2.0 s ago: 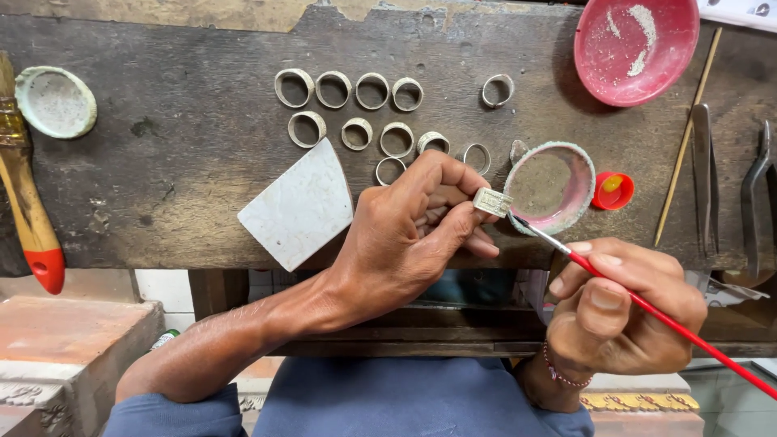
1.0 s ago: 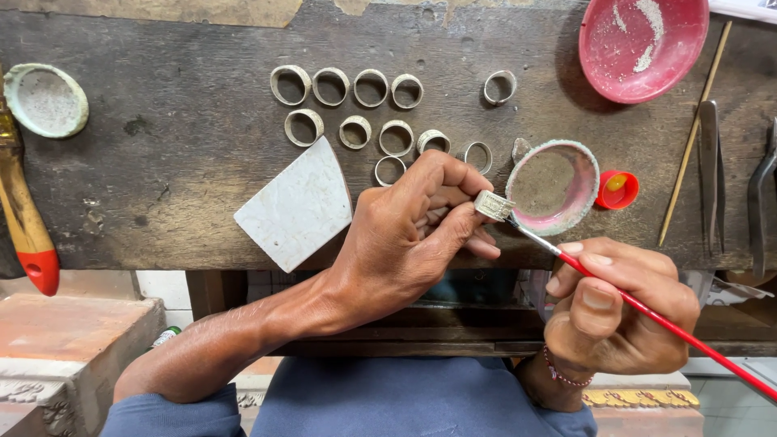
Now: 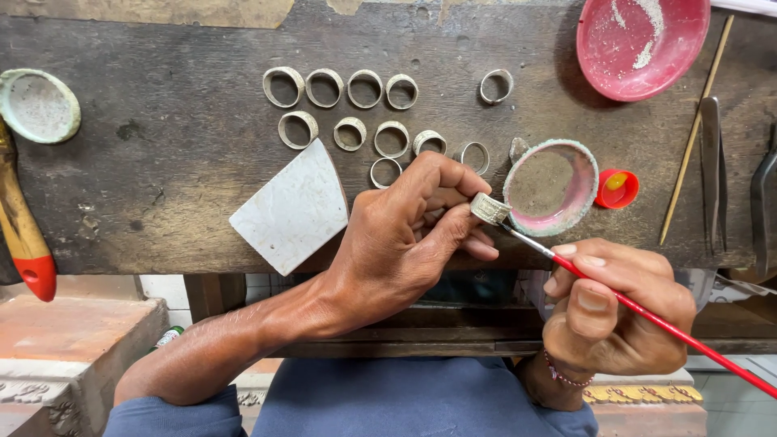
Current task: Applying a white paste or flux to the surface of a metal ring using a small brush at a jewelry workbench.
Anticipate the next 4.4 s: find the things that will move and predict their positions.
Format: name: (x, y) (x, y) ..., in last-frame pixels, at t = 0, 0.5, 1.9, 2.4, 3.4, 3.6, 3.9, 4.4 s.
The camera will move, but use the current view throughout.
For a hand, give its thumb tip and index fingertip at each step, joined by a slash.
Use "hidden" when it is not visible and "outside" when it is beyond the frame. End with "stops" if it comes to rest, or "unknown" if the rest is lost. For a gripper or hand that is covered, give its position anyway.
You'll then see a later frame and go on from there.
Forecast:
thin red-handled brush: (647, 313) (647, 313) (668, 282) (666, 277) (654, 323) (650, 326) stops
right hand: (598, 282)/(598, 268) (597, 281)/(599, 270) (606, 230)/(612, 217) (599, 226)/(606, 212) (618, 293)/(619, 281) (603, 289)/(606, 279) (595, 288)/(599, 279) (595, 289)/(601, 276)

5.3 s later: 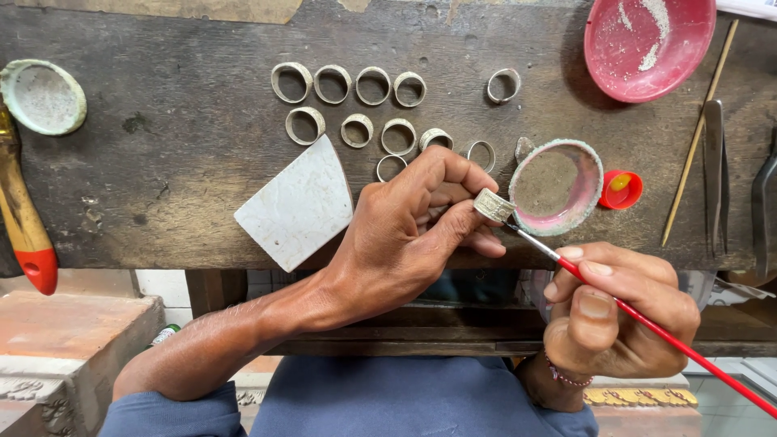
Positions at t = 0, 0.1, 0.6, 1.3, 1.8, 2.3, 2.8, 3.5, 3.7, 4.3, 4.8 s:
thin red-handled brush: (647, 322) (667, 313) (658, 285) (654, 283) (667, 307) (650, 325) (648, 322) (645, 327) (642, 327) stops
right hand: (597, 281)/(600, 275) (625, 276)/(626, 266) (602, 231)/(611, 222) (594, 227)/(600, 220) (626, 276)/(631, 269) (596, 285)/(603, 277) (593, 283)/(598, 275) (599, 291)/(610, 285) (594, 290)/(603, 285) (595, 294)/(604, 286) (590, 296)/(600, 289)

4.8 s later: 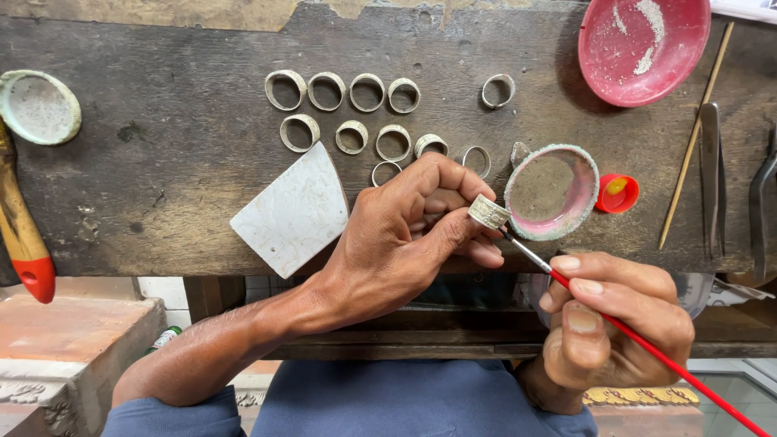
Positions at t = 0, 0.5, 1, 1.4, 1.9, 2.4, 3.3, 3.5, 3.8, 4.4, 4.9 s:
thin red-handled brush: (634, 335) (636, 335) (628, 332) (631, 331) (630, 331) (632, 331) (715, 251) (720, 238) (723, 229) (765, 241) (773, 277)
thin wooden skewer: (697, 132) (697, 132) (697, 132) (697, 132) (697, 132) (697, 132) (697, 132) (698, 135) (707, 130) outside (764, 276)
right hand: (586, 303)/(596, 296) (588, 302)/(597, 294) (590, 304)/(594, 294) (593, 301)/(599, 296) (591, 300)/(595, 293) (591, 299)/(592, 292) (675, 197)/(708, 193) (708, 180)/(719, 181) (720, 186)/(725, 168) (754, 208)/(740, 184) (727, 247)/(757, 254)

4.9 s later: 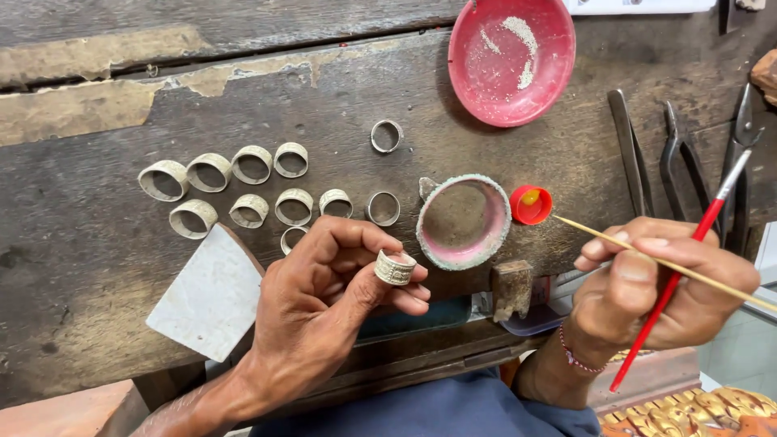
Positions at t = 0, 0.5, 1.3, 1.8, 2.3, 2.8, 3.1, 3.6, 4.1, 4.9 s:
thin red-handled brush: (680, 271) (661, 252) (627, 305) (570, 313) (562, 307) (561, 303) (562, 302) (557, 306) stops
thin wooden skewer: (675, 267) (659, 265) (613, 341) (558, 345) (562, 343) (568, 337) (568, 337) (561, 345) stops
right hand: (636, 245)/(663, 249) (613, 243)/(638, 240) (564, 320)/(595, 315) (513, 317)/(516, 317) (511, 309)/(516, 307) (516, 307)/(524, 299) (517, 308)/(525, 301) (510, 315)/(515, 301) (513, 314)/(517, 304) (517, 312)/(520, 302)

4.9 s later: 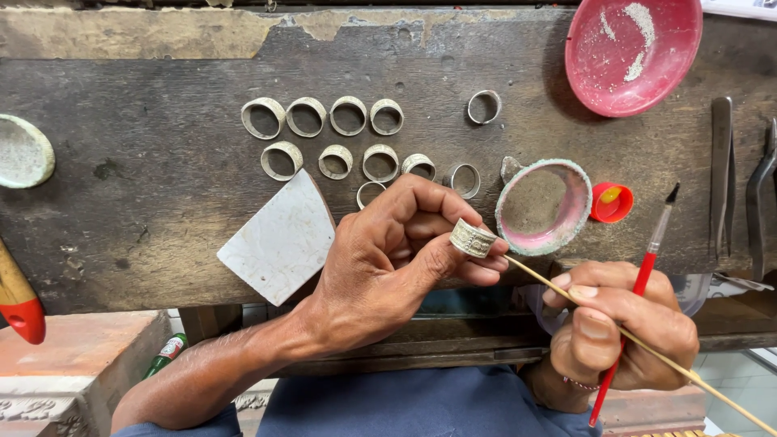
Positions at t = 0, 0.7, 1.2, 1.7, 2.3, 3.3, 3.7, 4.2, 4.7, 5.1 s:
thin wooden skewer: (636, 342) (632, 344) (627, 343) (628, 344) (628, 344) (617, 343) (621, 346) (622, 345) (627, 348) (636, 350)
right hand: (594, 303)/(592, 296) (599, 312)/(586, 295) (610, 315)/(593, 306) (615, 329)/(595, 306) (602, 326)/(590, 303) (584, 321)/(575, 296) (596, 330)/(581, 305) (604, 329)/(587, 310) (609, 323)/(593, 309) (617, 329)/(593, 306)

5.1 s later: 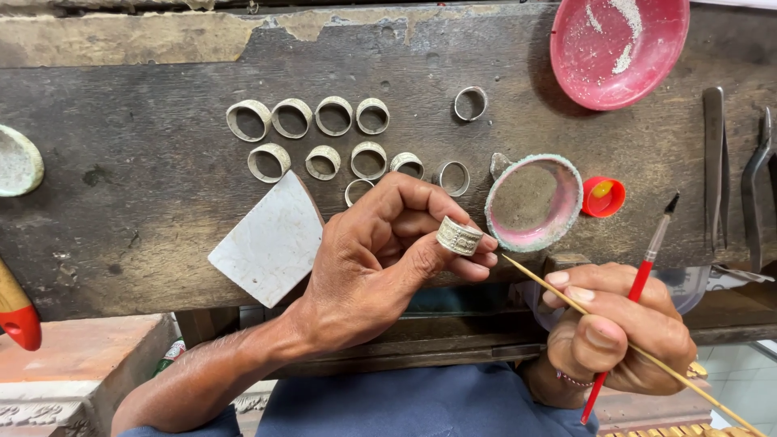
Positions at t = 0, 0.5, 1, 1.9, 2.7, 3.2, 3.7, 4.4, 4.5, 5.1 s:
thin red-handled brush: (629, 307) (619, 306) (632, 307) (695, 273) (697, 275) (716, 300) (634, 330) (606, 319) stops
thin wooden skewer: (629, 345) (624, 343) (637, 348) (710, 306) (710, 308) (738, 331) (639, 366) (624, 358) stops
right hand: (609, 324)/(587, 301) (595, 321)/(581, 299) (607, 318)/(593, 297) (679, 253)/(670, 242) (680, 256)/(671, 248) (724, 296)/(702, 280) (608, 339)/(602, 312) (581, 324)/(572, 298) (578, 324)/(573, 297) (576, 320)/(568, 299)

